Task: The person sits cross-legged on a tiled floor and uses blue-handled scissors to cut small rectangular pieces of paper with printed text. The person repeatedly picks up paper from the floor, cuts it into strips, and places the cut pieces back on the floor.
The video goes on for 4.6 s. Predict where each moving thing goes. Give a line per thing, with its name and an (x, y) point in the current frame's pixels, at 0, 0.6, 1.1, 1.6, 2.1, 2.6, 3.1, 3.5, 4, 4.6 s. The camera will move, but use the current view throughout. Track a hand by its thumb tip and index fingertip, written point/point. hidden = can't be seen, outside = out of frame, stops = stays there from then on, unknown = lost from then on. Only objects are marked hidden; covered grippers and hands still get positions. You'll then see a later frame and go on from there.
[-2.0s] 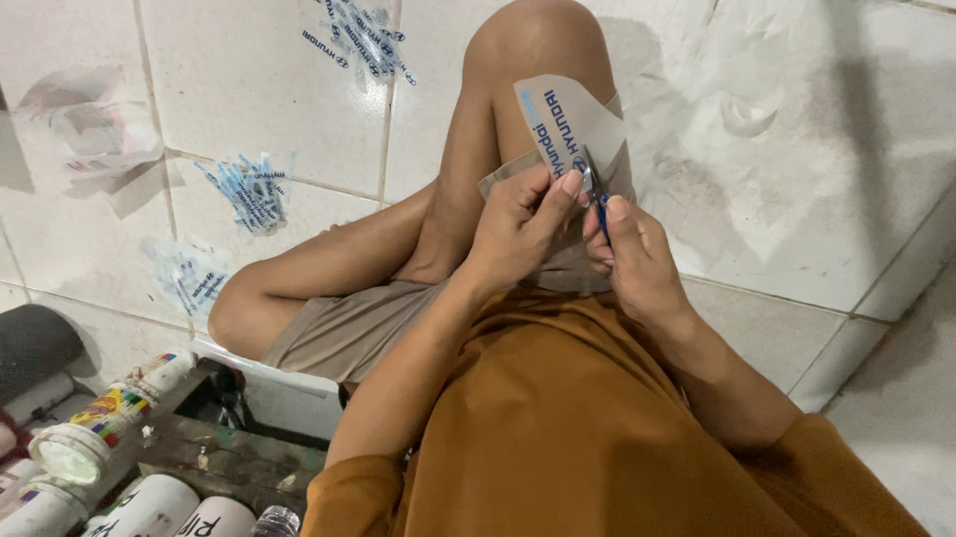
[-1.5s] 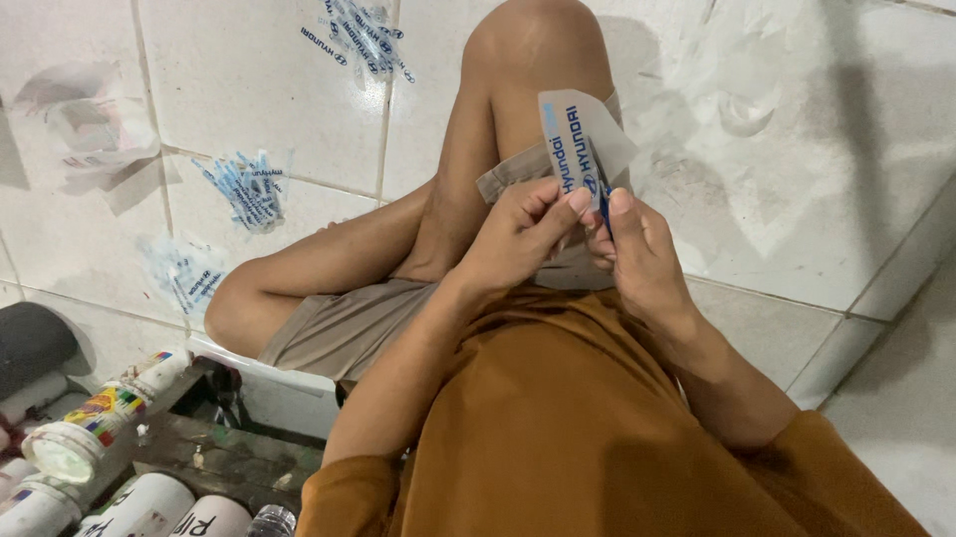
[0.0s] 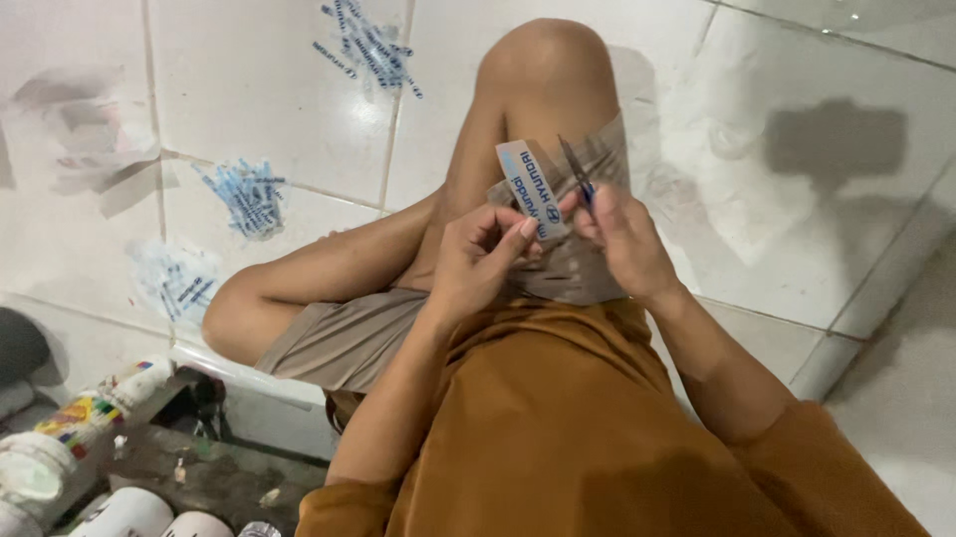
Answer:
blue-handled scissors: (581, 179) (517, 231) (512, 225) (510, 225) (510, 212) (480, 195) (376, 107) (316, 28) (319, 23) (365, 107)
translucent myHyundaiCare printed sheet: (529, 188) (460, 176) (453, 177) (460, 181) (473, 200) (461, 195) (356, 107) (313, 49) (230, 124) (209, 224)
left hand: (535, 224)/(538, 228) (468, 206)/(475, 215) (466, 206)/(476, 217) (474, 216)/(480, 226) (483, 229)/(490, 242) (476, 231)/(482, 237) (377, 143)/(383, 149) (326, 69)/(332, 74) (245, 145)/(249, 154) (196, 221)/(207, 229)
right hand: (602, 185)/(564, 212) (532, 228)/(513, 260) (530, 227)/(516, 263) (526, 222)/(512, 261) (526, 212)/(513, 250) (494, 200)/(489, 239) (380, 99)/(399, 139) (332, 27)/(344, 66) (327, 18)/(335, 64) (371, 99)/(370, 138)

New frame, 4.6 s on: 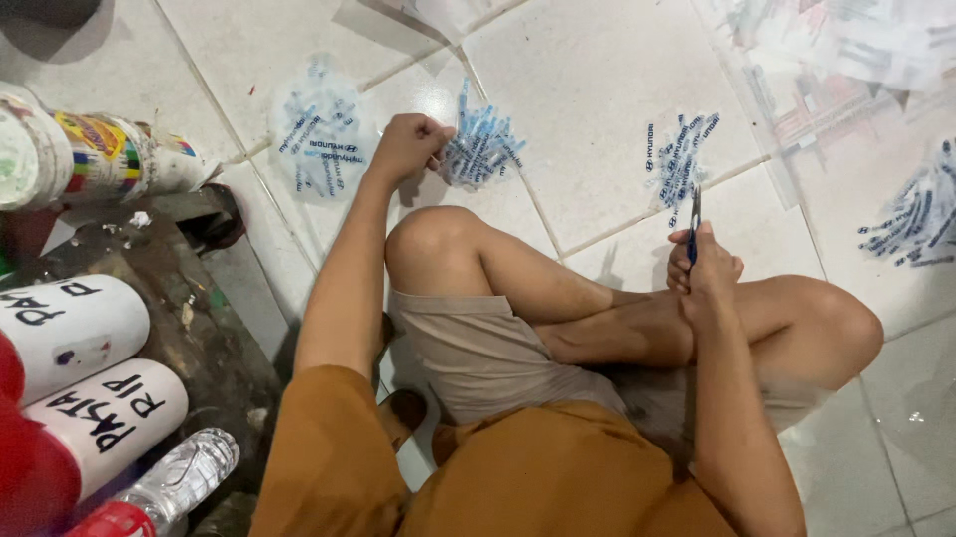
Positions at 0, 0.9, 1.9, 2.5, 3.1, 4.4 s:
blue-handled scissors: (695, 224) (659, 232) (646, 245) (789, 305) (823, 361) (828, 386)
translucent myHyundaiCare printed sheet: (329, 149) (329, 149) (307, 138) (688, 293) (755, 292) (783, 300)
left hand: (453, 131)/(446, 142) (327, 158)/(293, 127) (324, 146)/(300, 131) (653, 289)/(626, 213) (754, 345)/(760, 314) (812, 348)/(796, 333)
right hand: (706, 225)/(669, 239) (662, 243)/(643, 264) (648, 249)/(627, 251) (741, 303)/(743, 298) (787, 333)/(782, 335) (853, 398)/(792, 358)

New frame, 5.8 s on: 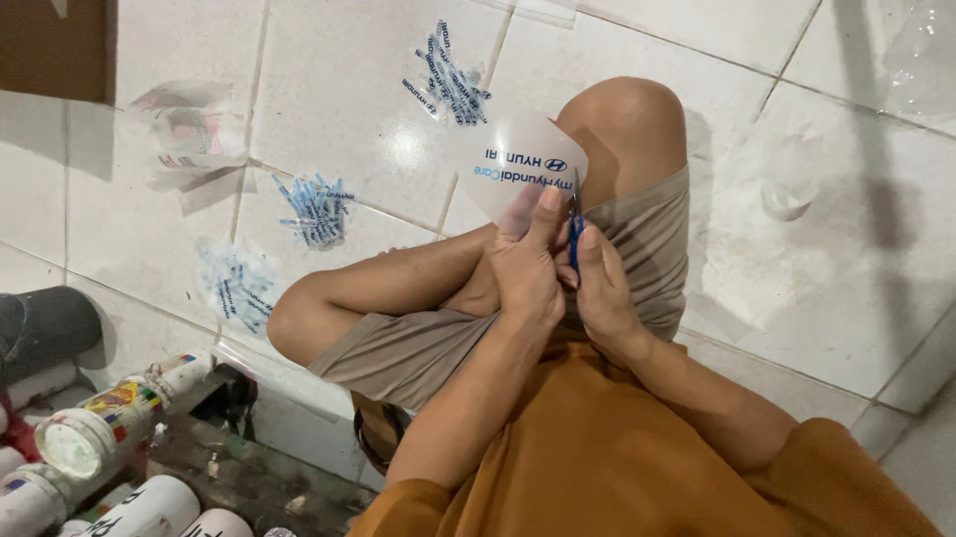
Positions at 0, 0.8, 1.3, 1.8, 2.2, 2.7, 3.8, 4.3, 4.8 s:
blue-handled scissors: (577, 224) (733, 249) (711, 224) (654, 44) (730, 175) (661, 217) (642, 224) (653, 230) (687, 239)
translucent myHyundaiCare printed sheet: (524, 169) (672, 199) (643, 213) (441, 203) (531, 149) (610, 128) (599, 157) (617, 172) (662, 206)
left hand: (556, 187)/(535, 178) (685, 239)/(668, 231) (662, 258)/(652, 252) (471, 226)/(471, 227) (559, 175)/(544, 175) (634, 171)/(619, 169) (611, 203)/(605, 207) (625, 219)/(621, 221) (663, 248)/(658, 244)
right hand: (599, 230)/(552, 246) (751, 259)/(698, 254) (672, 226)/(674, 239) (653, 64)/(653, 32) (726, 185)/(722, 167) (676, 225)/(640, 227) (663, 225)/(623, 250) (672, 229)/(634, 258) (705, 232)/(670, 266)

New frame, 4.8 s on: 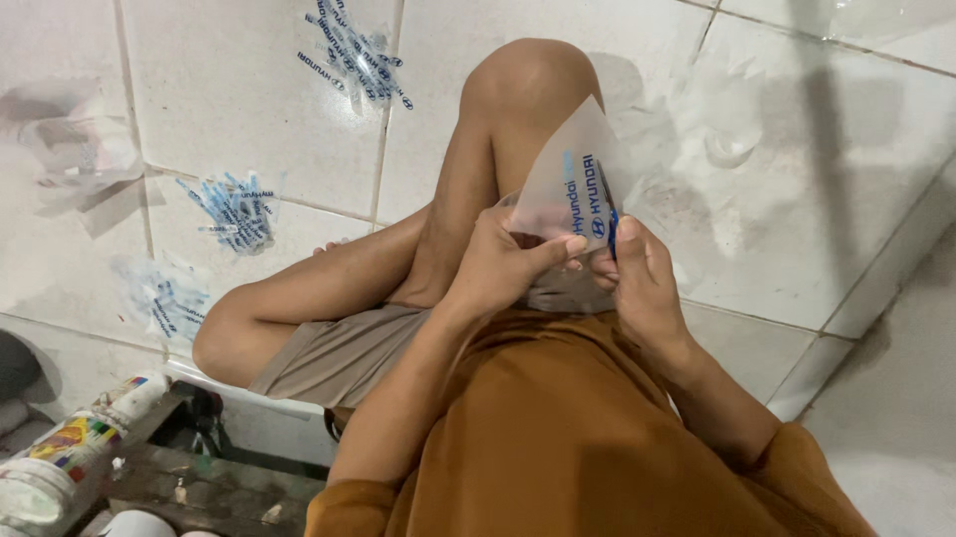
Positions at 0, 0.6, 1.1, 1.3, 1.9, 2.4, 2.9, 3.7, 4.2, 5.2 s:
blue-handled scissors: (614, 221) (665, 199) (696, 177) (701, 175) (616, 227) (612, 222) (633, 219) (666, 189) (602, 237) (601, 247)
translucent myHyundaiCare printed sheet: (581, 191) (622, 235) (602, 237) (584, 218) (551, 187) (561, 194) (577, 202) (576, 196) (543, 179) (558, 208)
left hand: (586, 238)/(581, 233) (614, 281)/(618, 265) (611, 262)/(628, 230) (581, 232)/(596, 213) (575, 192)/(576, 197) (589, 196)/(595, 217) (602, 215)/(601, 227) (601, 239)/(594, 261) (570, 216)/(565, 246) (574, 255)/(567, 273)
right hand: (631, 213)/(599, 251) (686, 215)/(643, 237) (660, 190)/(655, 199) (656, 180)/(644, 188) (633, 234)/(590, 250) (633, 228)/(587, 247) (654, 227)/(610, 250) (633, 203)/(628, 210) (623, 240)/(585, 259) (620, 245)/(591, 278)

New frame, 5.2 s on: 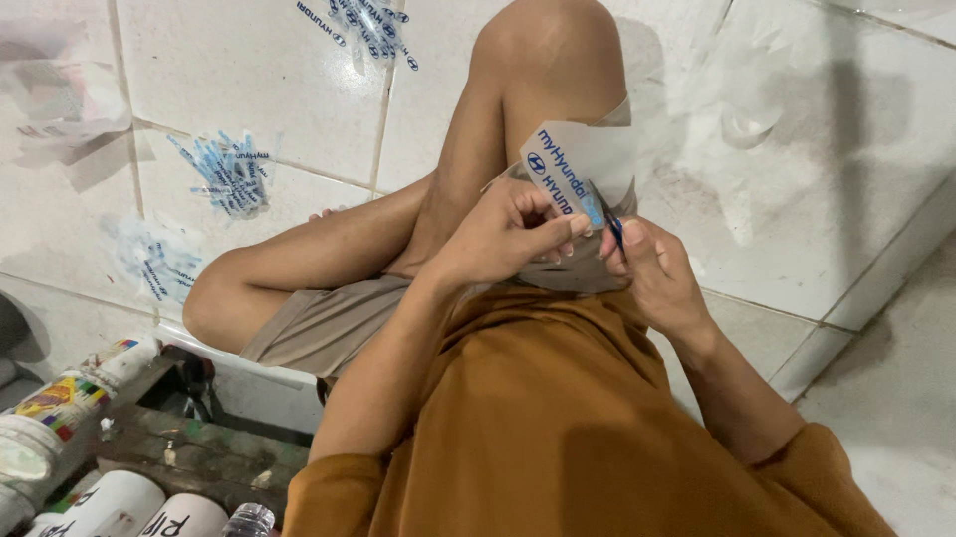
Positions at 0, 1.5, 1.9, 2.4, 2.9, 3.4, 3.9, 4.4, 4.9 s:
blue-handled scissors: (611, 221) (607, 205) (542, 162) (498, 167) (538, 200) (506, 192) stops
translucent myHyundaiCare printed sheet: (569, 175) (513, 216) (466, 224) (471, 217) (441, 129) (447, 127) (435, 129) (440, 129) (443, 131)
left hand: (583, 226)/(574, 245) (559, 221)/(560, 216) (506, 220)/(510, 214) (438, 235)/(443, 219) (443, 167)/(447, 159) (449, 158)/(454, 161) (442, 161)/(447, 165) (448, 166)/(452, 167) (452, 167)/(455, 165)
right hand: (631, 218)/(598, 253) (578, 218)/(581, 210) (510, 195)/(515, 180) (509, 190)/(513, 189) (556, 197)/(524, 218) (525, 203)/(500, 227) (524, 201)/(499, 226) (524, 201)/(501, 230) (524, 202)/(506, 233)

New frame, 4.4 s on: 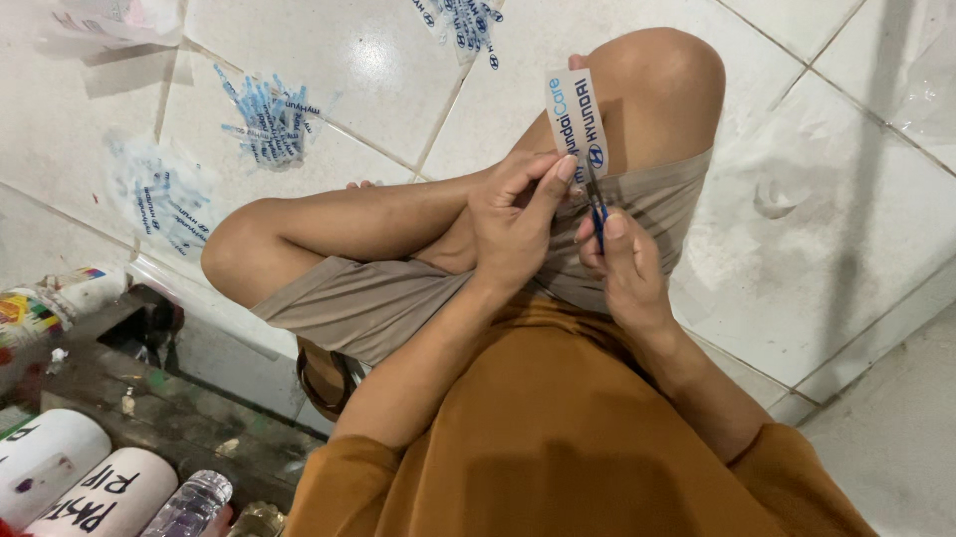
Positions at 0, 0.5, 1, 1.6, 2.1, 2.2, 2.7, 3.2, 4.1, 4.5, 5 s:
blue-handled scissors: (597, 204) (599, 204) (606, 199) (602, 197) (570, 175) (555, 162) (447, 11) outside (449, 55) (450, 69) (296, 149)
translucent myHyundaiCare printed sheet: (577, 124) (579, 127) (591, 146) (588, 168) (555, 168) (541, 162) (441, 15) (278, 68) hidden hidden hidden
left hand: (572, 161)/(575, 163) (577, 163)/(579, 162) (585, 185)/(587, 174) (572, 144)/(574, 171) (539, 151)/(548, 181) (528, 144)/(532, 177) outside/(439, 20) (277, 45)/(262, 76) (155, 225)/(110, 231) (159, 225)/(139, 222) (197, 230)/(137, 216)
right hand: (617, 213)/(576, 236) (617, 214)/(582, 241) (626, 209)/(586, 237) (621, 208)/(584, 237) (588, 186)/(556, 223) (573, 173)/(544, 211) outside/(441, 52) outside (453, 39)/(438, 67) (453, 52)/(440, 81) (284, 193)/(274, 152)

